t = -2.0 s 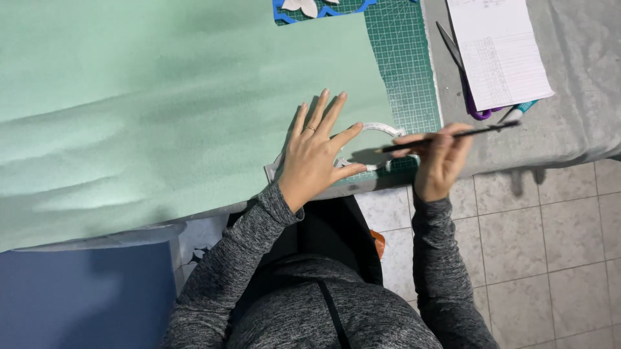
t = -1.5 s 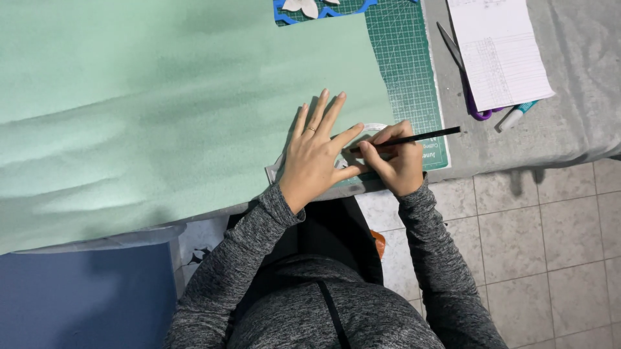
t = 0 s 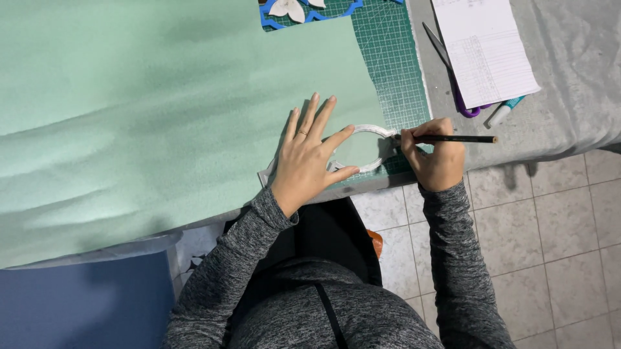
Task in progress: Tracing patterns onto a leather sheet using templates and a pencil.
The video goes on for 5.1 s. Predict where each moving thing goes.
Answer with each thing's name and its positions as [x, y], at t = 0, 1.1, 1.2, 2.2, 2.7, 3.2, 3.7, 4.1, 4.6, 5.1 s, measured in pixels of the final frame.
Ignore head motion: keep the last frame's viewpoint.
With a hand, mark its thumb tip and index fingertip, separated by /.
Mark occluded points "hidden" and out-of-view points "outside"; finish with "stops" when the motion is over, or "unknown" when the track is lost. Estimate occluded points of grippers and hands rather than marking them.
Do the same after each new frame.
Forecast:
black pencil: [446, 139] [400, 147] [401, 144] [439, 95] [464, 160] [404, 143] [415, 138] [388, 158] [359, 163] [356, 162]
gray double-leaf template: [331, 162] [331, 162] [331, 162] [331, 162] [331, 162] [213, 176] [260, 172] [263, 176] [260, 183] [257, 183]
large mint green sheet: [179, 118] [179, 118] [179, 118] [179, 118] [179, 118] [179, 118] [204, 127] [214, 124] stops
right hand: [407, 131]/[421, 134] [356, 154]/[373, 152] [358, 156]/[375, 153] [405, 124]/[416, 117] [447, 125]/[432, 121] [375, 145]/[401, 108] [409, 124]/[428, 110] [360, 148]/[361, 127] [325, 170]/[322, 151] [323, 168]/[319, 149]

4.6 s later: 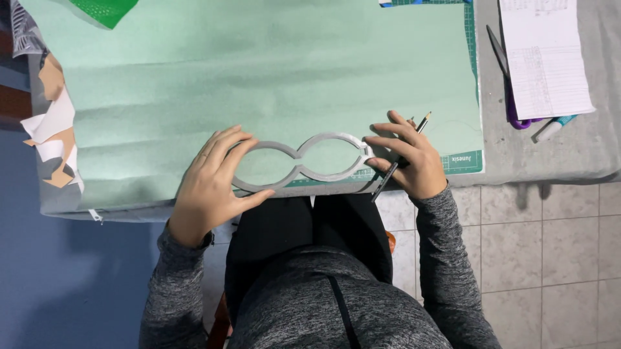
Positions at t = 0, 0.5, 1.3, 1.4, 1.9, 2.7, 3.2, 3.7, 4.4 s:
black pencil: [402, 156] [399, 156] [402, 155] [401, 155] [401, 156] [434, 157] [291, 152] [288, 162] [293, 153]
right hand: [364, 159]/[365, 139] [362, 156]/[362, 137] [364, 156]/[365, 138] [363, 156]/[365, 138] [365, 157]/[366, 137] [445, 149]/[395, 129] [251, 164]/[267, 156] [240, 168]/[255, 161] [256, 171]/[270, 160]

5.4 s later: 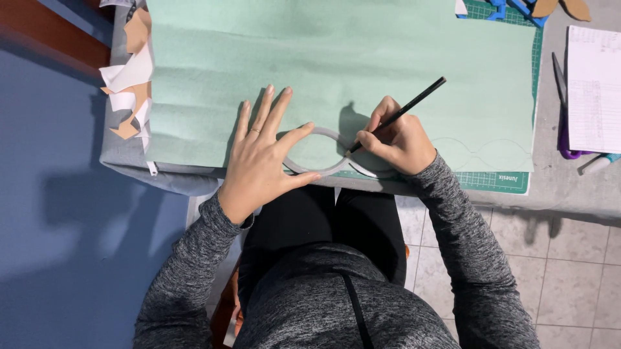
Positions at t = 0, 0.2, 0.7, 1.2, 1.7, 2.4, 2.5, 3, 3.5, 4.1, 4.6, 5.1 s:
black pencil: [397, 115] [407, 114] [360, 146] [347, 146] [389, 168] [441, 158] [437, 154] [418, 161] [417, 159] [453, 147] [416, 155] [438, 162]
left hand: [319, 174]/[310, 127] [318, 175]/[310, 126] [316, 178]/[311, 126] [315, 178]/[311, 126] [319, 177]/[311, 127] [318, 178]/[313, 130] [318, 178]/[313, 130] [317, 176]/[312, 129] [372, 178]/[376, 131] stops
right hand: [362, 136]/[375, 130] [371, 134]/[383, 128] [316, 152]/[331, 145] [305, 152]/[320, 146] [350, 150]/[363, 154] [393, 146]/[411, 144] [414, 137]/[418, 129] [377, 180]/[391, 132] [376, 182]/[390, 133] [399, 156]/[423, 148] [368, 154]/[391, 151] [395, 145]/[417, 149]

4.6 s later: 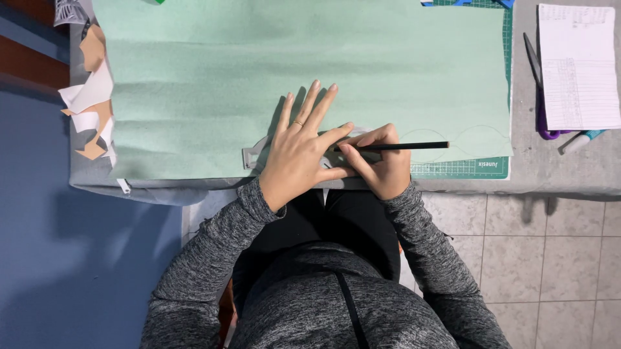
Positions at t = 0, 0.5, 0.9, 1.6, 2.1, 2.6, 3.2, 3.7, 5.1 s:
black pencil: [392, 146] [415, 152] [438, 161] [404, 167] [393, 156] [429, 125] [442, 113] [436, 205] hidden
left hand: [350, 175]/[352, 127] [351, 175]/[351, 128] [354, 175]/[352, 128] [341, 175]/[351, 127] [343, 175]/[352, 127] [352, 174]/[352, 128] [352, 172]/[351, 126] [349, 187]/[349, 136] outside
right hand: [344, 149]/[366, 145] [371, 138]/[393, 140] [393, 147]/[413, 150] [355, 160]/[375, 157] [346, 156]/[365, 154] [390, 150]/[401, 145] [401, 139]/[413, 134] [421, 168]/[402, 156] outside

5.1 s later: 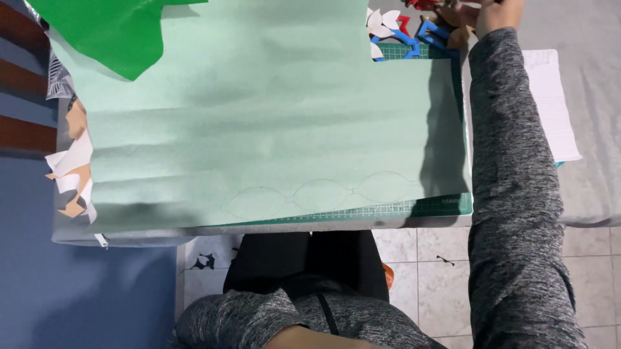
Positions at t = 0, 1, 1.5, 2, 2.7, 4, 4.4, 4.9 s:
black pencil: hidden hidden hidden [491, 188] [469, 234] [461, 187] [469, 180] [466, 178]
blue double-loop template: hidden hidden [478, 42] [432, 154] [412, 185] [385, 175] [393, 173] [391, 169]
large mint green sheet: [272, 118] [272, 118] [262, 119] [255, 125] [235, 128] [247, 129] stops
left hand: outside [117, 156]/[72, 126] [109, 111]/[66, 93] [69, 94]/[62, 92] [42, 86]/[52, 81] [373, 192]/[361, 153] [371, 192]/[362, 154] [369, 188]/[362, 152]

